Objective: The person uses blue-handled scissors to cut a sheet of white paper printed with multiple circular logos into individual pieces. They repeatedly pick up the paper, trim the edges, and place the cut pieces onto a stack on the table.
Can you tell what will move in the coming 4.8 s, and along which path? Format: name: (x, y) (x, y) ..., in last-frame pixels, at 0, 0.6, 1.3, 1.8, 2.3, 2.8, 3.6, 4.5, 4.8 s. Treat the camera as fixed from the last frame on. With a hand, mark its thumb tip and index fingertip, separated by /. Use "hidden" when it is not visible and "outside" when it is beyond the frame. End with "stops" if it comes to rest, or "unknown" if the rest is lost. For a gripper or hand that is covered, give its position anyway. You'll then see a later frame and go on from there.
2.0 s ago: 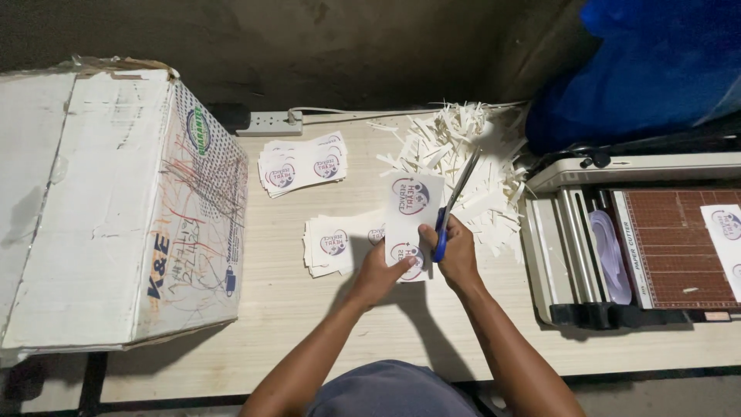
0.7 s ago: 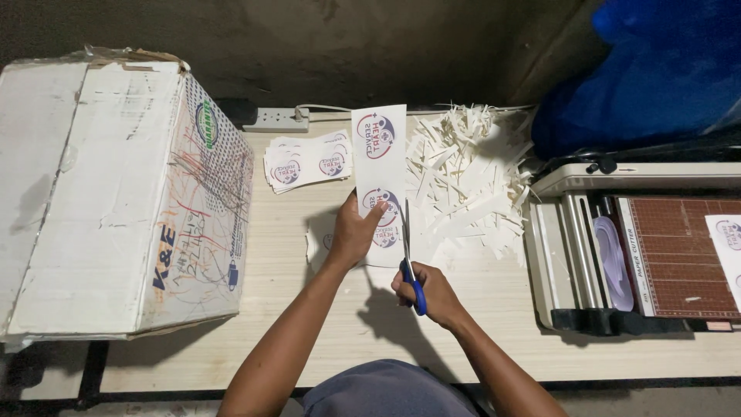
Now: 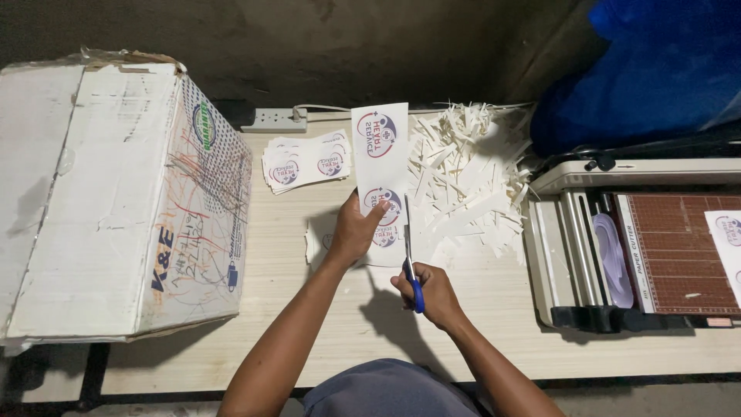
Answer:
blue-handled scissors: (410, 255) (416, 244) (422, 238) (423, 238) (433, 225) (437, 224) (497, 207) (461, 241) (450, 243)
white paper strip with two logos: (381, 164) (397, 182) (403, 201) (403, 205) (413, 212) (417, 215) (422, 244) (357, 220) (327, 191)
left hand: (387, 203)/(384, 191) (398, 216)/(396, 203) (402, 232)/(401, 220) (404, 235)/(403, 225) (411, 243)/(412, 235) (413, 247)/(415, 239) (399, 271)/(392, 243) (327, 232)/(327, 227) (302, 209)/(303, 206)
right hand: (392, 278)/(402, 288) (397, 266)/(404, 275) (402, 259)/(406, 267) (402, 258)/(406, 270) (410, 243)/(408, 247) (412, 243)/(411, 249) (460, 224)/(464, 222) (439, 254)/(446, 258) (434, 262)/(446, 270)

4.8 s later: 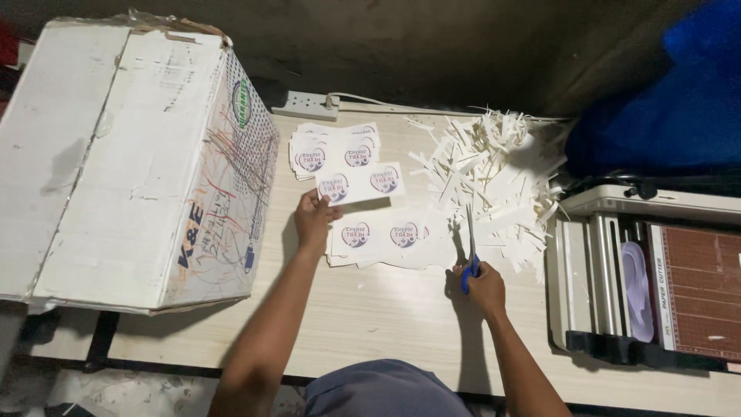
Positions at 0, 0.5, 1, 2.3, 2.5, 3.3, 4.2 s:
blue-handled scissors: (472, 250) (476, 248) (475, 250) (476, 252) (476, 251) (484, 231) (420, 267)
white paper strip with two logos: (359, 183) (335, 152) (339, 158) stops
white paper strip with two logos: (379, 236) (379, 236) (379, 236) (395, 231) (416, 217) (404, 222) (351, 208)
left hand: (327, 197)/(328, 194) (309, 163)/(303, 156) (350, 234)/(330, 215) (370, 226)/(366, 220) (382, 220)/(376, 213) (382, 248)/(387, 235) (405, 212)/(402, 202)
right hand: (454, 267)/(465, 277) (458, 264)/(467, 274) (458, 265)/(469, 277) (458, 269)/(469, 279) (458, 268)/(470, 279) (454, 248)/(460, 248) (402, 292)/(407, 290)

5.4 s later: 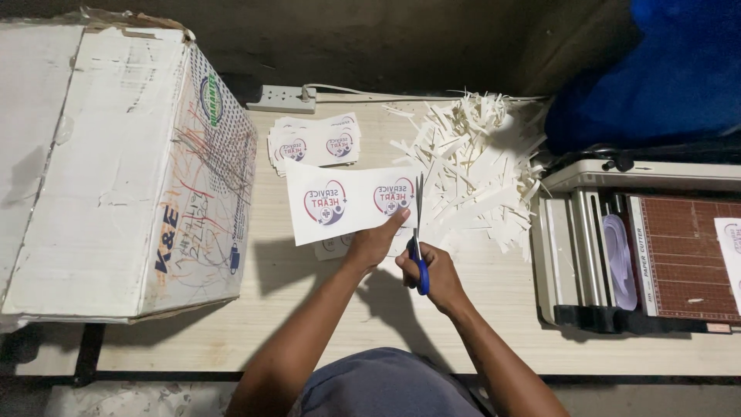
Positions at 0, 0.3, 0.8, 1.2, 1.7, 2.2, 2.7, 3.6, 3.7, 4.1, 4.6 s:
blue-handled scissors: (417, 236) (420, 234) (432, 230) (461, 213) (423, 247) (411, 247) (412, 244) (418, 231) (417, 230) (424, 224) (426, 223)
white paper strip with two logos: (355, 200) (360, 201) (360, 194) (401, 187) (384, 152) (387, 145) (386, 143) (397, 160) (398, 160) (404, 174) (405, 177)
left hand: (406, 212)/(404, 208) (409, 214)/(406, 207) (409, 218)/(406, 215) (405, 232)/(405, 220) (390, 199)/(386, 186) (390, 194)/(386, 180) (391, 193)/(386, 179) (399, 206)/(395, 189) (398, 206)/(394, 190) (404, 219)/(400, 200) (405, 220)/(400, 204)
right hand: (397, 258)/(403, 264) (400, 255)/(406, 263) (410, 247)/(415, 257) (428, 235)/(431, 237) (404, 268)/(407, 266) (394, 271)/(399, 275) (394, 268)/(402, 276) (397, 254)/(405, 263) (396, 254)/(404, 263) (402, 245)/(406, 253) (403, 244)/(406, 252)

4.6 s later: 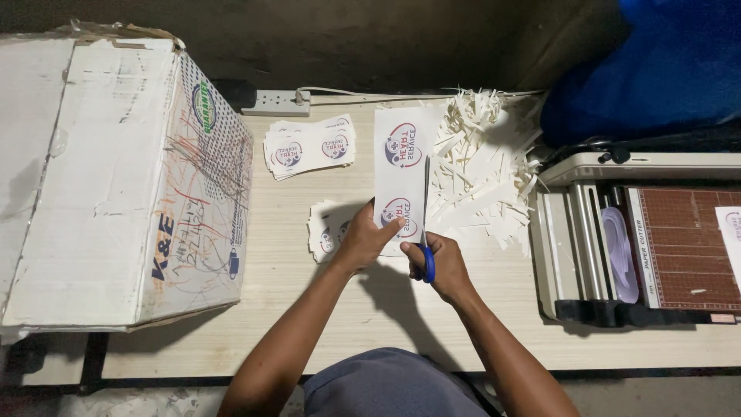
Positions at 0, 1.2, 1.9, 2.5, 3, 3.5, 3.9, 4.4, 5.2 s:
blue-handled scissors: (425, 222) (452, 204) (488, 194) (470, 207) (425, 238) (406, 255) (409, 249) (419, 237) (460, 213)
white paper strip with two logos: (402, 177) (425, 197) (428, 238) (384, 212) (344, 210) (342, 202) (345, 201) (362, 206) (379, 205)
left hand: (404, 220)/(399, 205) (423, 241)/(423, 225) (410, 276)/(411, 251) (366, 230)/(365, 211) (388, 214)/(385, 208) (389, 205)/(384, 201) (393, 204)/(391, 201) (406, 217)/(402, 214) (408, 246)/(402, 236)
right hand: (402, 244)/(405, 252) (427, 219)/(422, 218) (454, 207)/(457, 208) (438, 226)/(444, 228) (406, 260)/(407, 256) (389, 280)/(394, 282) (392, 274)/(400, 283) (398, 260)/(404, 267) (429, 235)/(432, 229)

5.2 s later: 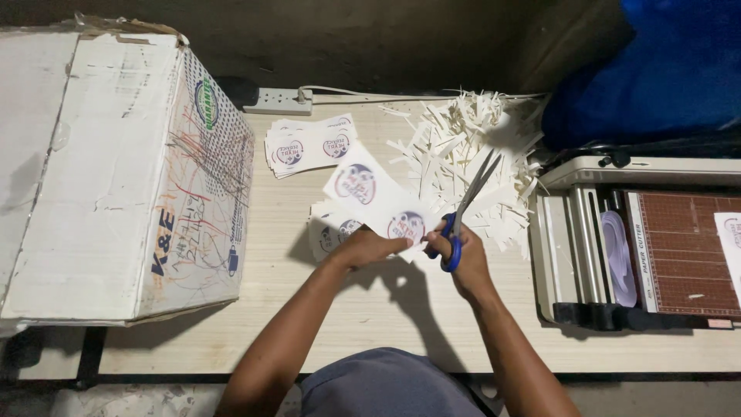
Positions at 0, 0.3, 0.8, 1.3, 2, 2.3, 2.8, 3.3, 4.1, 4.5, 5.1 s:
blue-handled scissors: (461, 212) (457, 214) (416, 250) (410, 247) (411, 245) (410, 248) (410, 247) (412, 243) (417, 233) (419, 230) (426, 220)
white paper strip with two logos: (380, 203) (416, 183) (382, 151) (384, 150) (384, 150) (373, 146) (383, 149) (387, 152) (396, 169) (397, 168) (406, 180)
left hand: (409, 244)/(402, 234) (410, 224)/(410, 208) (385, 198)/(378, 183) (388, 198)/(382, 181) (391, 199)/(384, 179) (383, 195)/(376, 179) (389, 198)/(382, 181) (390, 201)/(381, 181) (398, 214)/(391, 195) (398, 213)/(391, 192) (405, 223)/(398, 203)
right hand: (429, 234)/(432, 228) (424, 237)/(427, 235) (398, 274)/(402, 273) (392, 272)/(398, 276) (393, 268)/(402, 278) (393, 273)/(399, 279) (391, 272)/(397, 277) (394, 269)/(400, 272) (397, 254)/(403, 262) (397, 253)/(406, 263) (402, 238)/(407, 248)

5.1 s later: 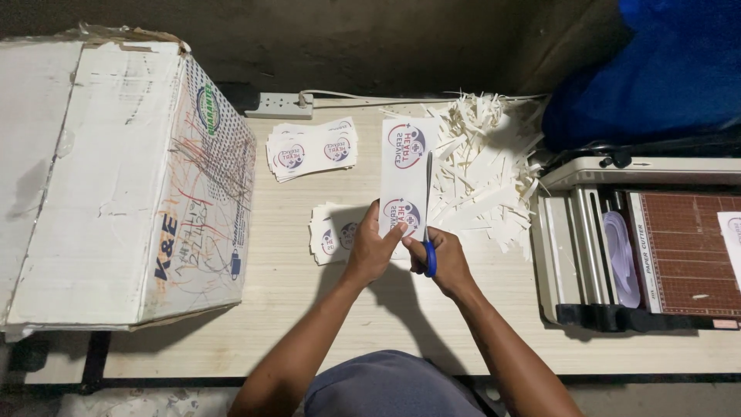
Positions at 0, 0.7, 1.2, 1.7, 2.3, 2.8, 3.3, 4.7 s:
blue-handled scissors: (427, 220) (435, 210) (438, 203) (484, 197) (464, 218) (451, 221) (451, 220) (459, 221)
white paper strip with two logos: (406, 181) (412, 195) (415, 197) (423, 243) (388, 226) (324, 154) (316, 144) (316, 144)
white paper strip with two logos: (351, 233) (351, 233) (351, 233) (351, 233) (351, 233) (351, 233) (351, 233) (412, 152)
left hand: (406, 223)/(399, 204) (411, 238)/(407, 218) (412, 238)/(408, 220) (405, 279)/(400, 251) (351, 236)/(351, 229) (296, 172)/(297, 170) (298, 174)/(286, 167) (402, 173)/(395, 172)
right hand: (404, 238)/(409, 248) (411, 226)/(409, 231) (416, 220)/(413, 223) (454, 214)/(457, 216) (440, 231)/(443, 231) (434, 237)/(442, 241) (434, 237)/(445, 244) (440, 237)/(446, 243)

